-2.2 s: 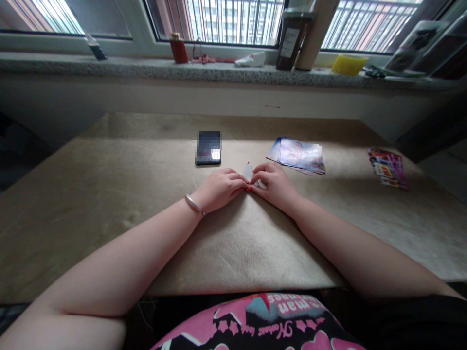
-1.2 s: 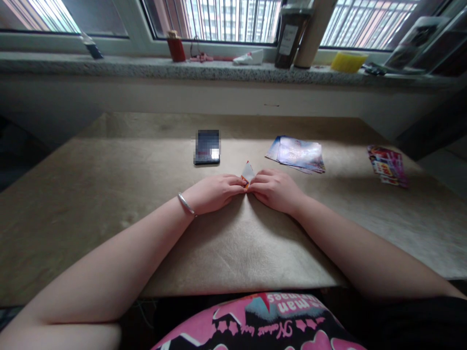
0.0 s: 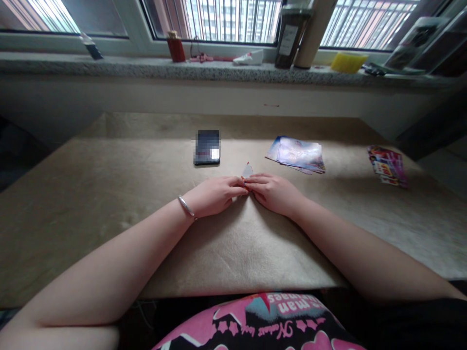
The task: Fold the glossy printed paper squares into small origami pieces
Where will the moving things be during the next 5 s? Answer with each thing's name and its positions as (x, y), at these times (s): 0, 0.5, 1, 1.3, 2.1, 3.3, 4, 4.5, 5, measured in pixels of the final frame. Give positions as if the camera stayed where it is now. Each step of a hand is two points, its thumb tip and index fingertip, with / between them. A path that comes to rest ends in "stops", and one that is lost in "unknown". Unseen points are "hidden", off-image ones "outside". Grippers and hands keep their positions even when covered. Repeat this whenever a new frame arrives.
folded glossy printed paper: (247, 176) (247, 178) (248, 182) (247, 181) (248, 181) (246, 187) stops
left hand: (232, 196)/(249, 194) (234, 194)/(251, 194) (234, 194)/(250, 195) (235, 193)/(250, 194) (239, 194)/(247, 178) (239, 192)/(243, 184) (241, 191)/(242, 189) (237, 186)/(238, 187) (233, 183)/(234, 184)
right hand: (253, 191)/(241, 188) (252, 188)/(240, 184) (249, 184)/(242, 175) (251, 182)/(245, 168) (253, 179)/(247, 167) (251, 186)/(246, 180) (248, 194)/(248, 192) (255, 188)/(254, 190) (255, 188)/(258, 190)

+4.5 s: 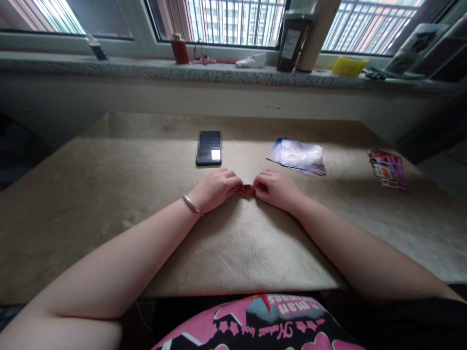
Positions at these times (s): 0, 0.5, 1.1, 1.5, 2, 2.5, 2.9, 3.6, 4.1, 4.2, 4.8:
left hand: (239, 187)/(240, 188) (234, 184)/(236, 185) (239, 187)/(240, 188) (240, 188)/(240, 188) (239, 188)/(241, 184) (243, 188)/(240, 190) (237, 188)/(234, 191) (231, 183)/(230, 185) (231, 184)/(231, 187) (231, 184)/(232, 186) (243, 186)/(242, 188)
right hand: (256, 189)/(255, 191) (257, 189)/(260, 191) (255, 188)/(255, 188) (253, 188)/(249, 187) (252, 187)/(253, 182) (251, 189)/(253, 191) (262, 189)/(260, 190) (263, 184)/(264, 186) (265, 185)/(266, 188) (263, 185)/(262, 185) (251, 188)/(252, 190)

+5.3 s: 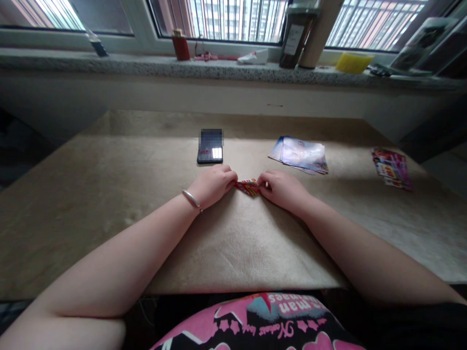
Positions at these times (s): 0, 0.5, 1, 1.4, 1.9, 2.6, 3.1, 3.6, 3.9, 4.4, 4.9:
left hand: (233, 182)/(233, 184) (232, 182)/(232, 184) (236, 185)/(233, 185) (237, 183)/(241, 186) (243, 185)/(241, 181) (240, 178)/(241, 179) (239, 182)/(239, 181) (234, 183)/(238, 187) (233, 183)/(240, 187) stops
right hand: (262, 187)/(260, 189) (263, 187)/(259, 188) (263, 187)/(259, 188) (263, 186)/(260, 185) (258, 186)/(255, 185) (256, 180)/(257, 180) (257, 182)/(254, 182) (257, 183)/(254, 185) (261, 184)/(253, 186) (264, 183)/(257, 185) (250, 191)/(248, 187)

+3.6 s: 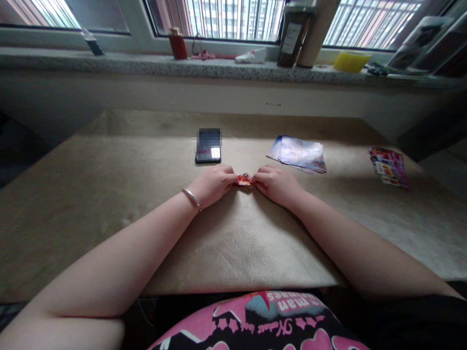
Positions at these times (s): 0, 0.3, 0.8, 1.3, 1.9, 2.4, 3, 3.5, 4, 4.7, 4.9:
left hand: (231, 182)/(235, 187) (231, 183)/(238, 187) (231, 183)/(237, 186) (234, 181)/(239, 184) (221, 183)/(227, 186) (225, 181)/(229, 177) (235, 180)/(237, 178) (244, 175)/(245, 178) (246, 175)/(244, 183) (248, 177)/(247, 178) (243, 170)/(241, 180)
right hand: (255, 182)/(252, 185) (258, 183)/(251, 186) (261, 182)/(255, 185) (248, 191)/(246, 186) (250, 191)/(248, 191) (249, 191)/(250, 187) (255, 185)/(249, 183) (250, 182)/(246, 178) (248, 183)/(245, 178) (249, 185)/(250, 188) (247, 186)/(249, 190)

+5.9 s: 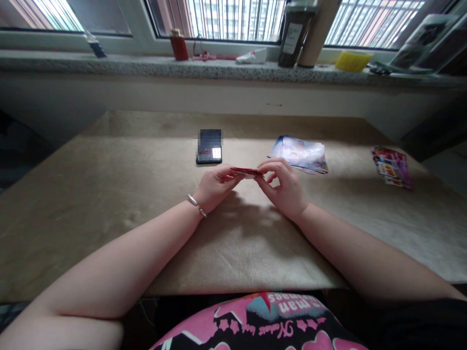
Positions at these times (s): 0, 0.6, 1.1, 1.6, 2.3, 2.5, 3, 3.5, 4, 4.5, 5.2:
folded glossy printed paper: (247, 173) (244, 175) (246, 180) (247, 182) (248, 184) (245, 182) (248, 180) (250, 178) (251, 176) (250, 175) (250, 180)
left hand: (245, 177)/(246, 175) (246, 178)/(250, 179) (248, 181)/(250, 186) (249, 183)/(250, 186) (243, 171)/(245, 174) (238, 165)/(240, 171) (243, 184)/(236, 153) (240, 182)/(247, 179) (236, 189)/(250, 187) stops
right hand: (259, 178)/(257, 175) (256, 183)/(249, 181) (254, 184)/(243, 181) (251, 184)/(243, 181) (249, 180)/(251, 180) (250, 180)/(253, 179) (252, 176)/(255, 176) (255, 178)/(254, 179) (250, 187)/(255, 180) (256, 184)/(244, 183) (254, 182)/(243, 174)

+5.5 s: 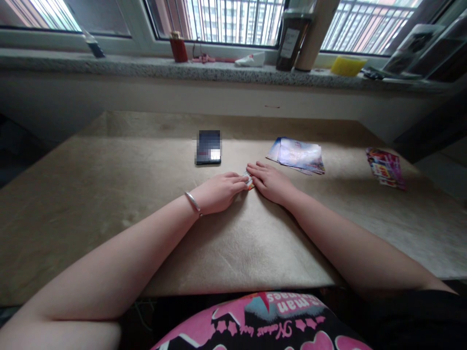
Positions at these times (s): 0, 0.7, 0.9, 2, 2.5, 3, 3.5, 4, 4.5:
left hand: (237, 191)/(250, 188) (240, 194)/(247, 184) (239, 193)/(245, 186) (243, 184)/(245, 174) (241, 182)/(246, 169) (239, 178)/(243, 178) (241, 179)/(248, 181) (240, 182)/(247, 181) (236, 184)/(241, 184)
right hand: (252, 178)/(245, 169) (254, 178)/(251, 169) (256, 179)/(255, 172) (252, 185)/(252, 173) (252, 184)/(250, 173) (253, 178)/(250, 178) (255, 178)/(246, 181) (254, 180)/(249, 182) (263, 179)/(253, 183)

